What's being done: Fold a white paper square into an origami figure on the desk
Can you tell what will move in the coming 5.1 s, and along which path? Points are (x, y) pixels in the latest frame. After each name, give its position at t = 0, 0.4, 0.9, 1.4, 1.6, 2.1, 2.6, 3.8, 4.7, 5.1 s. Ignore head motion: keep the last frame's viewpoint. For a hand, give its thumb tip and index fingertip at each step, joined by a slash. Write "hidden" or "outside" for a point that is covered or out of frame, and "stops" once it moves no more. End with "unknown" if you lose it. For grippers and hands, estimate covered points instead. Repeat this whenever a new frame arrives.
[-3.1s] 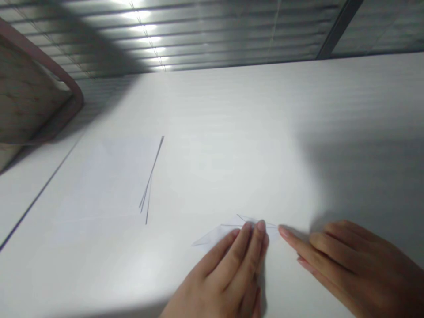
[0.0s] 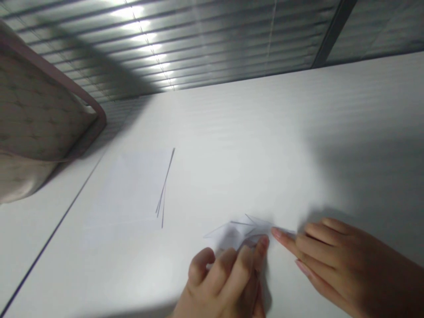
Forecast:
folded white origami paper: (248, 232) (248, 232) (252, 233) (258, 236) (258, 237) (258, 236) (257, 237) (260, 235) (255, 237) (255, 239)
right hand: (300, 261)/(272, 240) (301, 255)/(272, 238) (313, 250)/(280, 233) (308, 253)/(279, 239) (293, 260)/(267, 253) (288, 258)/(266, 251) (283, 258)/(260, 244) (292, 262)/(272, 245) (284, 262)/(257, 243) (281, 265)/(257, 249)

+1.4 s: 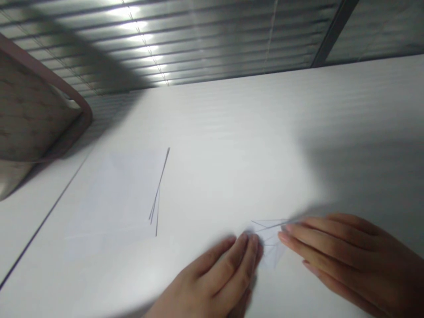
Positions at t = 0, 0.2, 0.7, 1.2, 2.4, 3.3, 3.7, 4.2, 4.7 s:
left hand: (246, 290)/(262, 270) (250, 296)/(267, 269) (248, 292)/(272, 272) (253, 288)/(269, 271) (246, 287)/(267, 265) (252, 300)/(271, 268) (255, 297)/(271, 264) (241, 296)/(254, 268) unknown
right hand: (315, 261)/(284, 245) (300, 269)/(272, 261) (295, 266)/(270, 258) (289, 266)/(263, 251) (299, 270)/(276, 252) (291, 271)/(260, 250) (288, 274)/(261, 257) (297, 271)/(259, 252) (299, 263)/(261, 250)

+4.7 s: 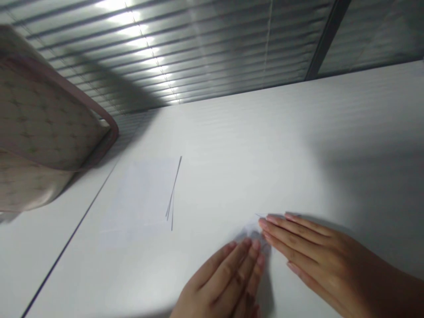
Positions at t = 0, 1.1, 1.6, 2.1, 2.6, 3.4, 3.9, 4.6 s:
folded white origami paper: (258, 234) (266, 228) (270, 232) (270, 234) (269, 237) (262, 232) (267, 233) (269, 221)
right hand: (296, 252)/(262, 241) (283, 221)/(284, 218) (283, 228)/(281, 235) (285, 224)/(286, 225) (284, 222)/(289, 225) (296, 217)/(294, 237) (295, 233)/(289, 228) (303, 241)/(287, 229)

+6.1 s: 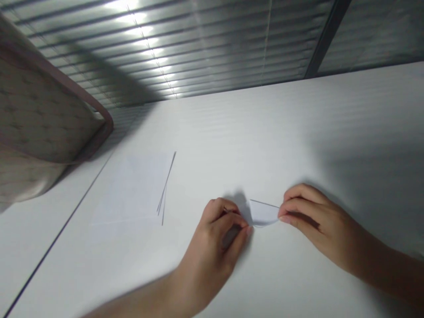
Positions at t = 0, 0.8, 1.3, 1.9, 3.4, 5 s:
left hand: (246, 227)/(251, 233) (251, 223)/(250, 231) (250, 220)/(249, 231) (250, 218)/(247, 233) (257, 273)/(272, 235) unknown
right hand: (285, 213)/(283, 220) (278, 216)/(280, 224) (279, 213)/(282, 223) (280, 213)/(284, 224) (278, 213)/(282, 221) (290, 209)/(293, 219)

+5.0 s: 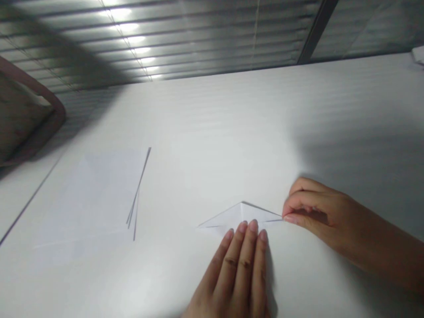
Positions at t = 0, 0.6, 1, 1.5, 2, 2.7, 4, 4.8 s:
folded white origami paper: (242, 217) (245, 218) (245, 218) (245, 214) (242, 215) (243, 214) (242, 215) (256, 208)
right hand: (284, 212)/(287, 223) (286, 214)/(289, 222) (287, 214)/(292, 224) (284, 214)/(291, 224) (286, 215)/(290, 230) (284, 218)/(291, 226) (280, 216)/(289, 215) (286, 237)/(260, 227)

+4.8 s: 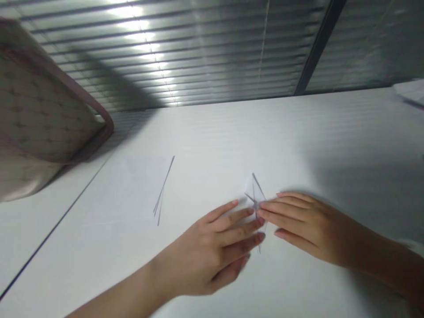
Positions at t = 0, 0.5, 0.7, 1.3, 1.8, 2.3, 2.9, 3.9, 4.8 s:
folded white origami paper: (256, 205) (256, 223) (256, 224) (261, 230) (267, 234) (272, 231) (278, 237) (274, 241) (275, 240)
left hand: (246, 255)/(268, 239) (242, 233)/(256, 232) (246, 227)/(253, 220) (253, 235)/(257, 241) (256, 241)/(257, 249) (252, 236)/(256, 255) (251, 238)/(253, 260) (242, 229)/(242, 251) (245, 235)/(239, 249)
right hand: (280, 230)/(259, 221) (266, 226)/(260, 224) (265, 223)/(256, 222) (268, 225)/(260, 229) (269, 223)/(266, 235) (270, 225)/(264, 227) (277, 223)/(278, 235) (271, 227)/(272, 240) (269, 229)/(273, 239)

